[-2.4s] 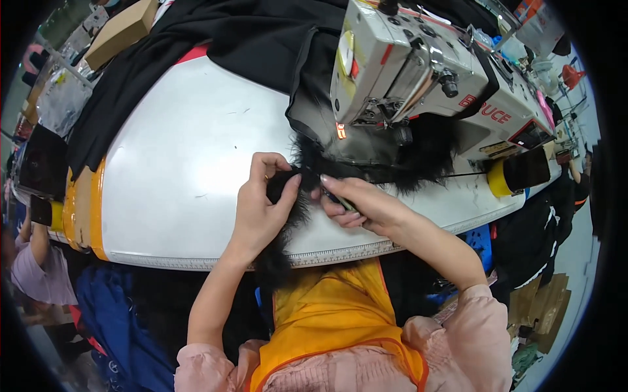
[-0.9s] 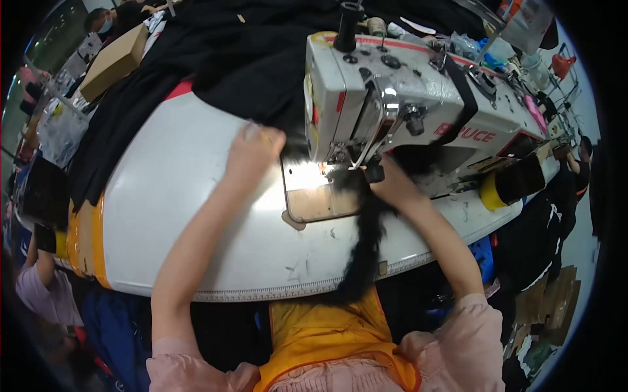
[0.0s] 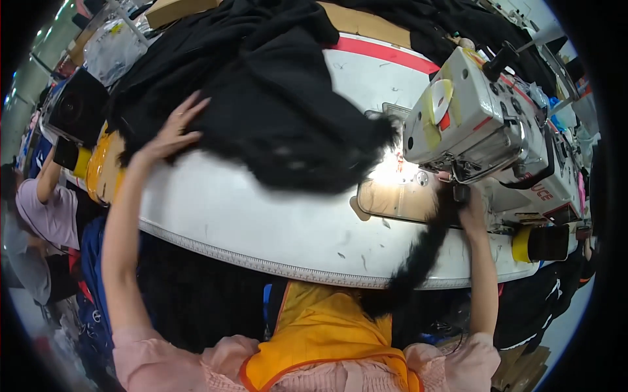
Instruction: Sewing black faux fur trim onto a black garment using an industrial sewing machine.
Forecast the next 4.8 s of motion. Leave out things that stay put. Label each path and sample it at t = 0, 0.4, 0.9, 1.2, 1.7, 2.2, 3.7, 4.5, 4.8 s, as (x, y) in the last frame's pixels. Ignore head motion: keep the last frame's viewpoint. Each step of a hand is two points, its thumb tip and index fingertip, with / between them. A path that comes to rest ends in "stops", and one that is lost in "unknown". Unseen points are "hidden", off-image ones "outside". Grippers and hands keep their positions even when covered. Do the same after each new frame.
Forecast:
black fur-trimmed garment: (270, 113) (244, 144) (253, 127) (267, 124) (287, 126) (275, 110) stops
short black fur strip: (420, 260) (352, 301) (370, 283) (383, 278) (446, 259) (487, 262) hidden hidden hidden
long black fur strip: hidden hidden hidden hidden hidden hidden hidden (386, 340) (375, 273)
left hand: (202, 137)/(208, 104) (241, 81)/(251, 90) (341, 185)/(349, 157) (382, 131)/(370, 102) (393, 217)/(401, 200) (409, 319)/(438, 314) (233, 282)/(227, 275) (237, 324)/(237, 314) (239, 213)/(232, 205)
right hand: (452, 199)/(447, 183) (305, 262)/(266, 248) (388, 239)/(365, 217) (393, 237)/(368, 216) (440, 224)/(435, 224) (540, 284)/(547, 273) (385, 295)/(384, 287) (547, 287)/(542, 284) (476, 258)/(478, 240)

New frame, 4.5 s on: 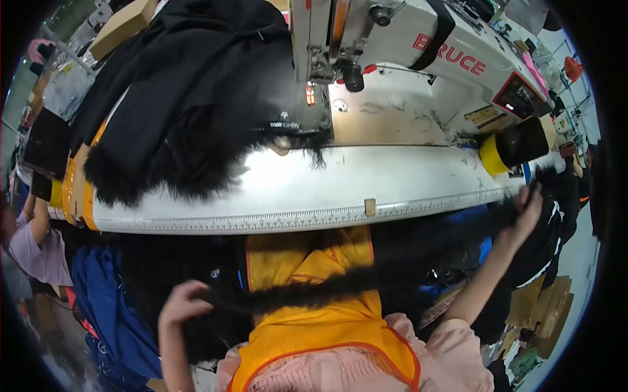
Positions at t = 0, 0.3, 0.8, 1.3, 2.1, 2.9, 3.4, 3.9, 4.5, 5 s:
long black fur strip: (353, 281) (303, 199) (412, 189) (403, 185) (398, 183) (405, 201) (286, 213) (279, 212) (276, 188) (281, 197)
left hand: (208, 305)/(207, 295) (168, 173)/(161, 167) (314, 137)/(315, 120) (313, 143)/(317, 124) (297, 128)/(298, 110) (280, 131)/(301, 114) (282, 138)/(291, 120) (291, 135)/(295, 129) (288, 116)/(300, 105) (286, 119)/(302, 108)
right hand: (534, 185)/(527, 183) (432, 172)/(425, 152) (354, 133)/(335, 120) (342, 135)/(331, 117) (331, 129)/(326, 119) (326, 134)/(322, 121) (305, 124)/(298, 139) (325, 140)/(311, 127) (340, 131)/(335, 126) (334, 129)/(340, 119)

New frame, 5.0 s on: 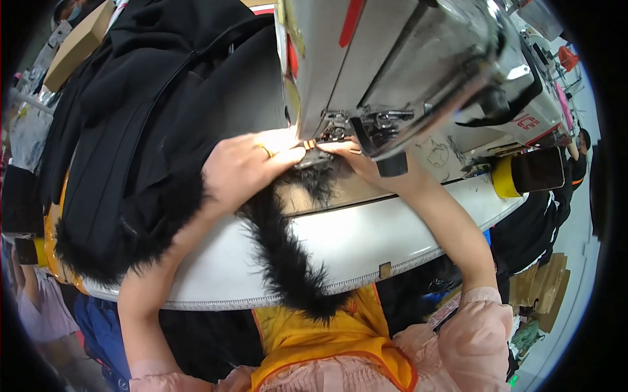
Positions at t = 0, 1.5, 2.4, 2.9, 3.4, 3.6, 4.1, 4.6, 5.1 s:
black fur-trimmed garment: (172, 127) (170, 129) (174, 120) (167, 119) (174, 115) (177, 112) (177, 114) (185, 104) (183, 107)
long black fur strip: (282, 260) (283, 259) (278, 250) (275, 250) (272, 252) (274, 249) (272, 252) (284, 250) (285, 246)
left hand: (276, 167)/(296, 151) (283, 163)/(299, 153) (288, 161)/(299, 148) (281, 155)/(293, 148) (279, 166)/(293, 153) (280, 168)/(293, 156) (265, 168)/(277, 153) (282, 170)/(297, 157) (279, 167)/(292, 150)
right hand: (334, 162)/(340, 150) (368, 160)/(367, 155) (399, 142)/(382, 136) (372, 162)/(361, 155) (387, 145)/(376, 131) (394, 146)/(380, 133) (394, 137)/(375, 122) (425, 140)/(402, 118) (424, 139)/(397, 116)

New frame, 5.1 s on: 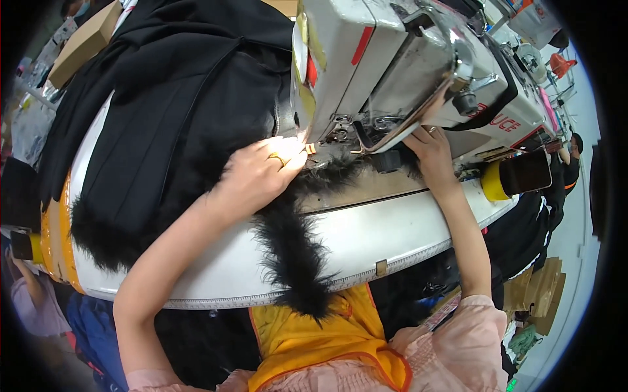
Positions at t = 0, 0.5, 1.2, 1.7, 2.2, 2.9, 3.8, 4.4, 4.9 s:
black fur-trimmed garment: (196, 108) (202, 114) (205, 116) (203, 123) (200, 105) (201, 109) (200, 98) (210, 125) (201, 109)
long black fur strip: (289, 245) (256, 259) (257, 266) (261, 275) (241, 251) (240, 253) (233, 237) (243, 278) (236, 260)
left hand: (286, 170)/(299, 154) (264, 180)/(298, 164) (300, 176)/(319, 158) (288, 211)/(306, 182) (279, 180)/(301, 162) (278, 175)/(298, 160) (268, 160)/(281, 151) (283, 222)/(300, 203) (266, 194)/(296, 175)
right hand: (418, 147)/(394, 125) (386, 181)/(360, 153) (364, 171)/(340, 151) (352, 177)/(323, 160) (359, 164)/(364, 166) (366, 153)/(370, 154) (382, 156)/(350, 142) (363, 184)/(334, 168) (360, 161)/(363, 161)

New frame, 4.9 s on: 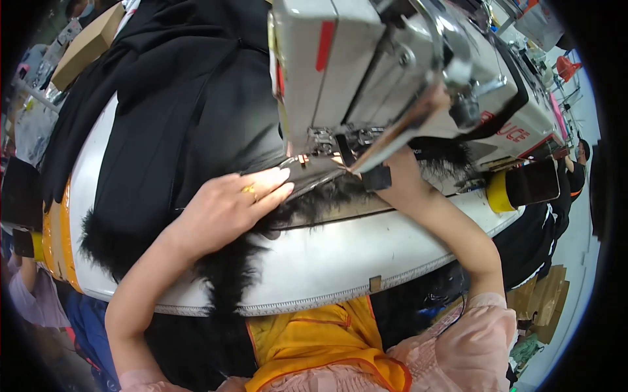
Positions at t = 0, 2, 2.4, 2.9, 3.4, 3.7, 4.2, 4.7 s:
black fur-trimmed garment: (196, 118) (201, 148) (201, 120) (202, 107) (197, 109) (198, 129) (201, 115) (202, 100)
long black fur strip: (229, 269) (246, 279) (231, 259) (238, 246) (238, 249) (233, 266) (234, 266) (236, 250)
left hand: (260, 205)/(291, 187) (285, 220)/(302, 207) (269, 193)/(287, 185) (274, 175)/(295, 165) (276, 173)/(295, 163) (265, 204)/(284, 194) (273, 218)/(290, 209) (265, 184)/(291, 177)
right hand: (361, 172)/(364, 171) (354, 201)/(328, 189) (356, 171)/(351, 160) (363, 160)/(373, 163) (350, 159)/(353, 151) (363, 192)/(336, 181) (353, 207)/(315, 196) (366, 182)/(354, 175)

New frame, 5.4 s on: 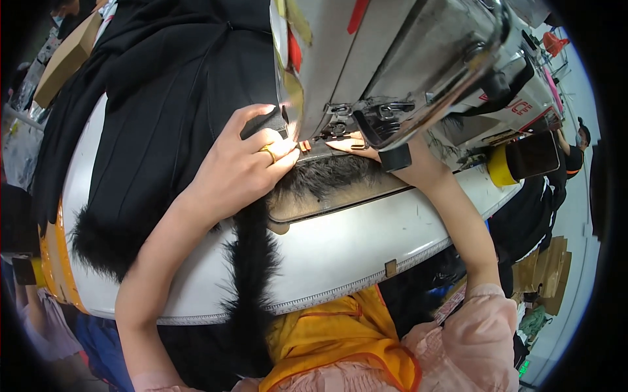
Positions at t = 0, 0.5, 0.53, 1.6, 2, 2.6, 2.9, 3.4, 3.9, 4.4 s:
black fur-trimmed garment: (191, 98) (191, 117) (191, 116) (193, 102) (194, 109) (191, 108) (195, 123) (186, 116) (188, 111) (188, 111)
long black fur strip: (252, 250) (254, 265) (257, 265) (265, 249) (266, 254) (258, 246) (265, 269) (260, 250) (265, 258) (248, 260)
left hand: (276, 162)/(289, 154) (286, 185)/(295, 183) (288, 186)/(296, 183) (279, 166)/(299, 154) (275, 170)/(293, 151) (262, 166)/(279, 150) (271, 191)/(291, 164) (277, 166)/(293, 150) (282, 168)/(292, 154) (261, 164)/(272, 156)
right hand: (370, 151)/(370, 149) (388, 169)/(356, 159) (388, 173)/(355, 161) (374, 162)/(366, 149) (367, 162)/(354, 148) (375, 161)/(354, 147) (370, 176)/(339, 158) (370, 155)/(349, 144) (364, 165)/(355, 150) (372, 151)/(353, 139)

